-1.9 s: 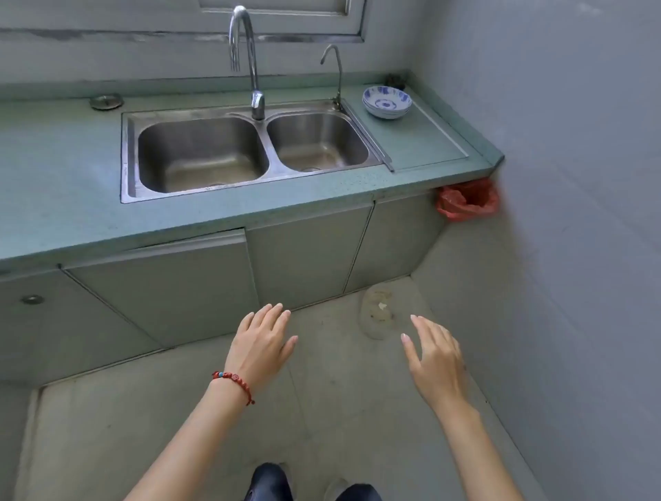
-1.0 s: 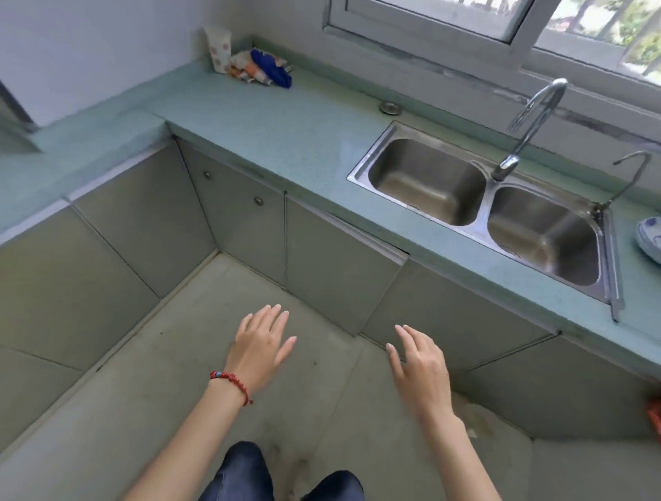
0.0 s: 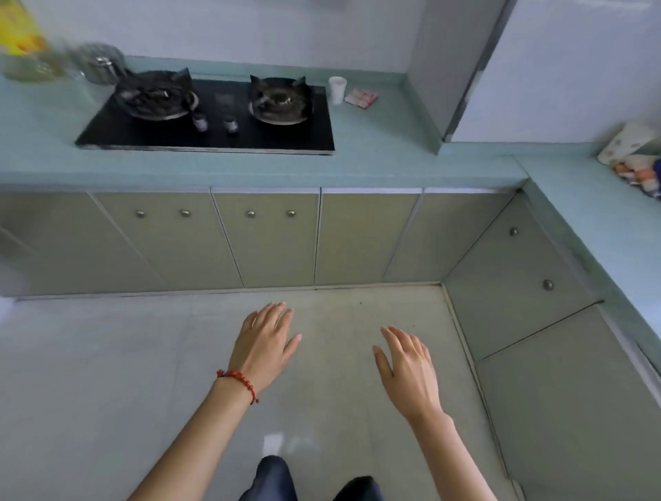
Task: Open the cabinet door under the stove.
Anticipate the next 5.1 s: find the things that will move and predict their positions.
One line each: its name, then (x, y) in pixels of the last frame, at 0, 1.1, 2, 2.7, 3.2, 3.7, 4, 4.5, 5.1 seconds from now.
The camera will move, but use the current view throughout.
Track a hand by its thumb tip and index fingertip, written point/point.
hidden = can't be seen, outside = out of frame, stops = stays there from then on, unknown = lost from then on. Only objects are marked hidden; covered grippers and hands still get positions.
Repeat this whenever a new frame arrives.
left-hinged olive cabinet door: (176, 238) (176, 238) (176, 238) (176, 238) (177, 239) (174, 241) (167, 242) (155, 244) (149, 258)
right-hinged olive cabinet door: (273, 238) (273, 238) (273, 238) (273, 238) (280, 229) (284, 228) (288, 231) (292, 240) (297, 246)
left hand: (296, 335)/(284, 326) (202, 228)/(194, 230) (186, 194)/(186, 197) (192, 189)/(197, 187) (198, 184)/(197, 176) (196, 195)/(196, 194) (192, 203)/(191, 202) (182, 214)/(176, 212) (156, 236)/(146, 239)
right hand: (378, 347)/(384, 335) (261, 213)/(271, 218) (220, 196)/(227, 197) (222, 190)/(217, 184) (217, 188)/(216, 180) (215, 199)/(214, 192) (216, 205)/(216, 204) (221, 217)/(225, 223) (235, 239)/(239, 239)

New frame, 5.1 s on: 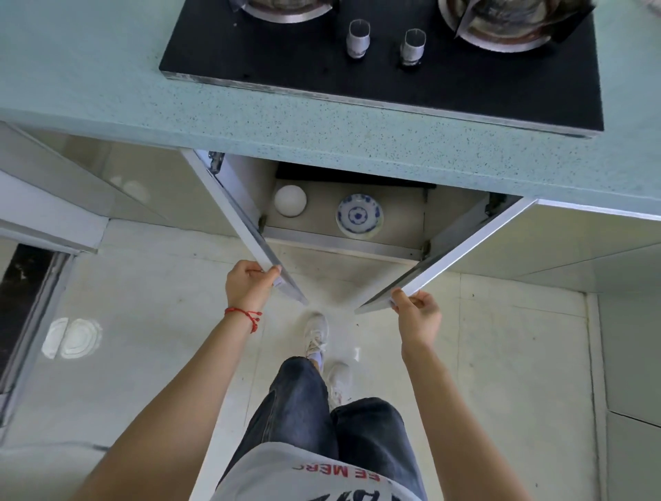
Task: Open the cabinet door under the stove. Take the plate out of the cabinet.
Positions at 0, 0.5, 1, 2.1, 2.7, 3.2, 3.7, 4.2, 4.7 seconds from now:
left-hinged olive cabinet door: (248, 236) (240, 247) (226, 255) (182, 248) stops
right-hinged olive cabinet door: (444, 258) (449, 268) (460, 281) (436, 269) stops
left hand: (278, 264)/(266, 271) (238, 290)/(229, 297) (184, 307)/(181, 320) (235, 360)/(231, 328) (284, 324)/(277, 294) (327, 283)/(321, 258) (335, 252)/(330, 237) (343, 237)/(337, 227) (343, 231)/(337, 216)
right hand: (394, 290)/(406, 301) (430, 330)/(438, 341) (467, 358)/(466, 370) (345, 388)/(360, 364) (368, 325)/(380, 304) (407, 280)/(416, 266) (388, 250)/(396, 239) (377, 231)/(384, 225) (373, 228)/(378, 219)

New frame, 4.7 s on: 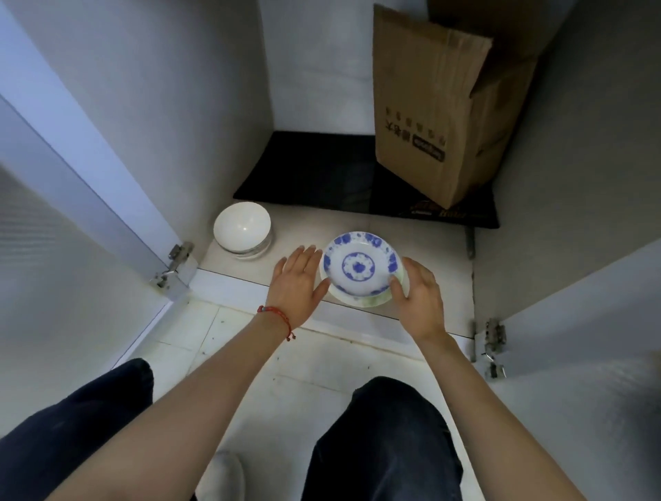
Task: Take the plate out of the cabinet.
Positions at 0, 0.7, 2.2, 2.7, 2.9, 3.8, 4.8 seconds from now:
blue and white floral plate: (358, 265) (358, 265) (360, 268) (357, 272) (354, 273) (322, 255) (159, 233)
left hand: (327, 277)/(318, 247) (327, 272)/(315, 255) (327, 264)/(334, 257) (321, 272)/(327, 263) (319, 274)/(322, 264) (277, 259)/(277, 242) (76, 267)/(74, 233)
right hand: (391, 277)/(401, 262) (389, 277)/(393, 273) (393, 275)/(390, 266) (390, 276)/(390, 267) (390, 276)/(389, 265) (367, 258)/(367, 244) (240, 231)/(235, 206)

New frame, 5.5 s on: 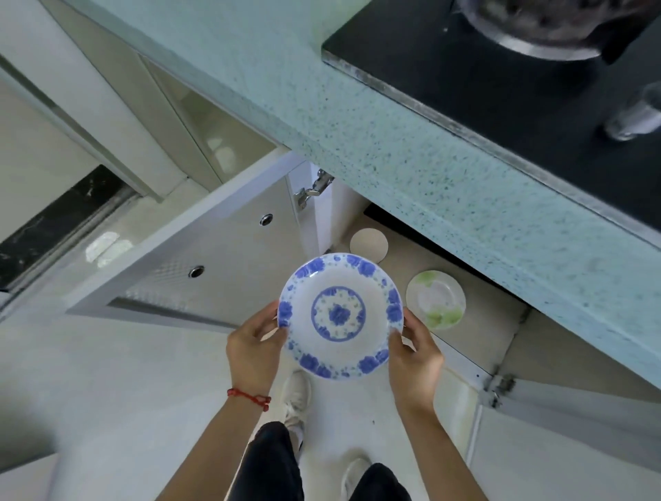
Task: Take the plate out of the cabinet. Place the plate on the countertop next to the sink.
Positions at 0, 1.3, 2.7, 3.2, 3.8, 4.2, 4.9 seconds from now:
blue and white floral plate: (340, 315) (575, 341) hidden hidden hidden hidden hidden
left hand: (286, 326)/(283, 300) (455, 273)/(533, 216) unknown
right hand: (395, 329)/(395, 306) outside unknown

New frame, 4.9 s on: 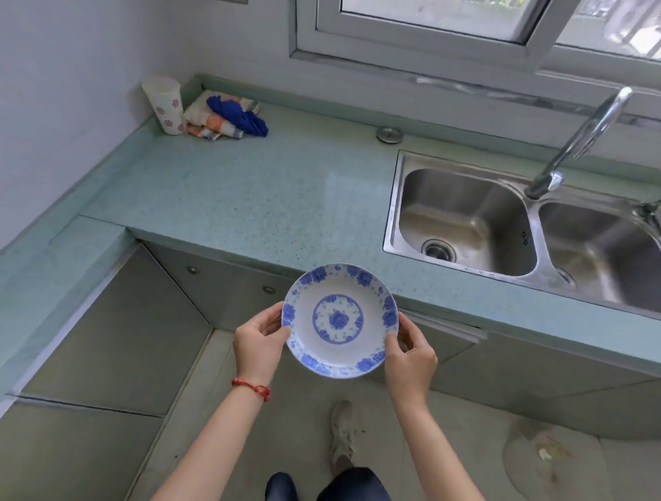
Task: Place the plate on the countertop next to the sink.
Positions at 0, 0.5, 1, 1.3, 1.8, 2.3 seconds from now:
blue and white floral plate: (339, 320) (345, 241) (311, 201) (302, 191) stops
left hand: (290, 328)/(285, 303) (307, 253)/(300, 235) (278, 208)/(273, 196) (271, 197)/(268, 185) (269, 193)/(265, 183) (271, 190)/(267, 180)
right hand: (390, 331)/(395, 310) (385, 241)/(387, 228) (345, 202)/(350, 194) (335, 192)/(341, 185) stops

